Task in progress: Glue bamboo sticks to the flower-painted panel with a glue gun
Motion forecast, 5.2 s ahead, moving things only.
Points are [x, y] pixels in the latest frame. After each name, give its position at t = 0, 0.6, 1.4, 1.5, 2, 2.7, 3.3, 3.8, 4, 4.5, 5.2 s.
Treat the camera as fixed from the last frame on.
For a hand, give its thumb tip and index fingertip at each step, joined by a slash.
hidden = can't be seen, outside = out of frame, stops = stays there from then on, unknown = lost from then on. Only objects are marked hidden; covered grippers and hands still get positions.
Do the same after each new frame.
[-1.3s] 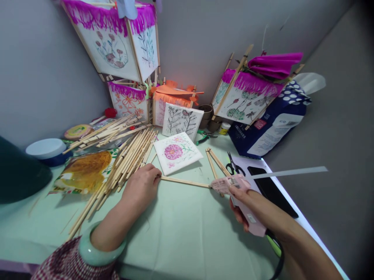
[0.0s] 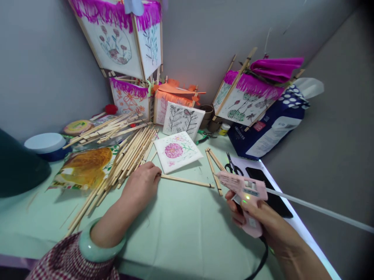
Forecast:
pink hot glue gun: [247, 191] [232, 193] [245, 196] [241, 195] [234, 191] [230, 189] [218, 186] [202, 181] [195, 180] [183, 176] [205, 182]
bamboo stick: [186, 181] [184, 181] [184, 181] [184, 181] [185, 181] [184, 180] [182, 181] [178, 180] [175, 179] [163, 177] [181, 180]
left hand: [158, 174]/[161, 177] [286, 219]/[282, 212] [239, 202]/[236, 192] [191, 176]/[190, 179] [156, 170]/[157, 174] [156, 172]/[158, 179] stops
right hand: [240, 202]/[227, 196] [227, 204]/[224, 218] [229, 196]/[225, 210] [228, 196]/[224, 213] [222, 192]/[229, 217] [218, 191]/[227, 215] [207, 190]/[216, 213] [191, 186]/[202, 208] [183, 184]/[197, 206] [172, 182]/[183, 202] [193, 186]/[207, 210]

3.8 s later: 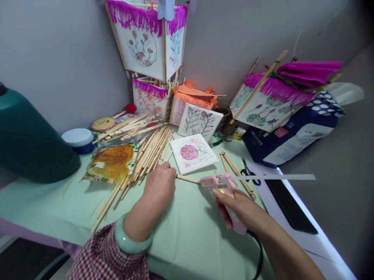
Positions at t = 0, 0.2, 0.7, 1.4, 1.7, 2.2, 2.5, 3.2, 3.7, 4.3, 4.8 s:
pink hot glue gun: [222, 185] [215, 183] [202, 179] [224, 186] [243, 192] [255, 196] [254, 197] [215, 183] [201, 179] [221, 217] [203, 222]
bamboo stick: [195, 181] [191, 180] [179, 177] [197, 182] [201, 183] [202, 183] [202, 183] [191, 181] [178, 177] [203, 183] [207, 184]
left hand: [173, 172]/[172, 180] [172, 173]/[172, 181] [172, 174]/[172, 181] [173, 172]/[172, 178] [173, 173]/[174, 178] [173, 173]/[174, 178] [173, 173]/[173, 178] [172, 173]/[172, 180] [172, 173]/[172, 180] [173, 173]/[173, 176] [177, 163]/[175, 160]
right hand: [211, 189]/[222, 212] [203, 186]/[217, 210] [191, 183]/[201, 204] [213, 189]/[227, 215] [230, 193]/[242, 220] [242, 197]/[252, 223] [240, 198]/[252, 224] [205, 187]/[219, 209] [191, 184]/[202, 206] [219, 228]/[224, 231] [225, 169]/[223, 170]

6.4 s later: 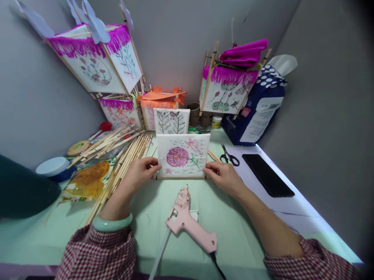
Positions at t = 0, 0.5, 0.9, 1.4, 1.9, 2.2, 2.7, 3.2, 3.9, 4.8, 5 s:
bamboo stick: [181, 178] [182, 178] [181, 179] [182, 179] [183, 178] [183, 178] [182, 179] [177, 167] [169, 164] [168, 158] [168, 159]
pink flower-painted panel: [182, 156] [184, 157] [185, 157] [186, 156] [184, 156] [185, 156] [185, 156] [195, 144] [181, 142] [187, 134] [186, 135]
left hand: [161, 166]/[161, 168] [160, 168]/[161, 169] [160, 172]/[161, 174] [160, 175]/[161, 175] [162, 176]/[162, 177] [164, 175]/[164, 176] [162, 178]/[161, 179] [162, 161]/[160, 156] [164, 156]/[165, 157] [175, 154]/[174, 159] [175, 153]/[174, 158]
right hand: [205, 169]/[205, 175] [204, 171]/[206, 176] [203, 173]/[207, 176] [203, 173]/[207, 177] [204, 173]/[208, 178] [204, 172]/[209, 177] [203, 176]/[208, 179] [199, 174]/[196, 173] [187, 177]/[184, 173] [181, 161]/[187, 167] [181, 162]/[184, 165]

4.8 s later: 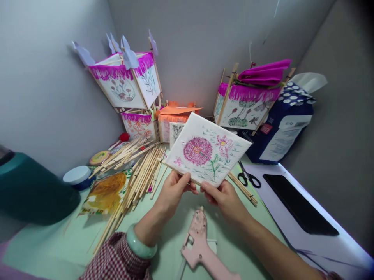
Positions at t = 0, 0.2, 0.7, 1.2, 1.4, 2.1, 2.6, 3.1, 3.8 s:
pink hot glue gun: [198, 241] [198, 241] [198, 241] [198, 241] [198, 241] [198, 241] [231, 217] [209, 193] [205, 192]
bamboo stick: [186, 177] [186, 177] [192, 177] [187, 185] [190, 181] [177, 174] [177, 180] stops
pink flower-painted panel: [206, 151] [204, 152] [195, 151] [188, 156] [191, 154] [186, 146] [182, 159] [186, 157] [189, 157]
left hand: [194, 173]/[192, 177] [193, 172]/[192, 176] [195, 176]/[193, 169] [203, 187]/[201, 193] [201, 182]/[200, 185] [184, 173]/[183, 172] [185, 182]/[182, 182] [187, 185]/[185, 186] [186, 185]/[186, 186]
right hand: [200, 181]/[204, 187] [199, 182]/[202, 184] [207, 182]/[207, 177] [210, 187]/[207, 185] [209, 184]/[207, 180] [213, 232]/[216, 226] [229, 238]/[220, 236] [196, 206]/[198, 211] [192, 202]/[195, 213]

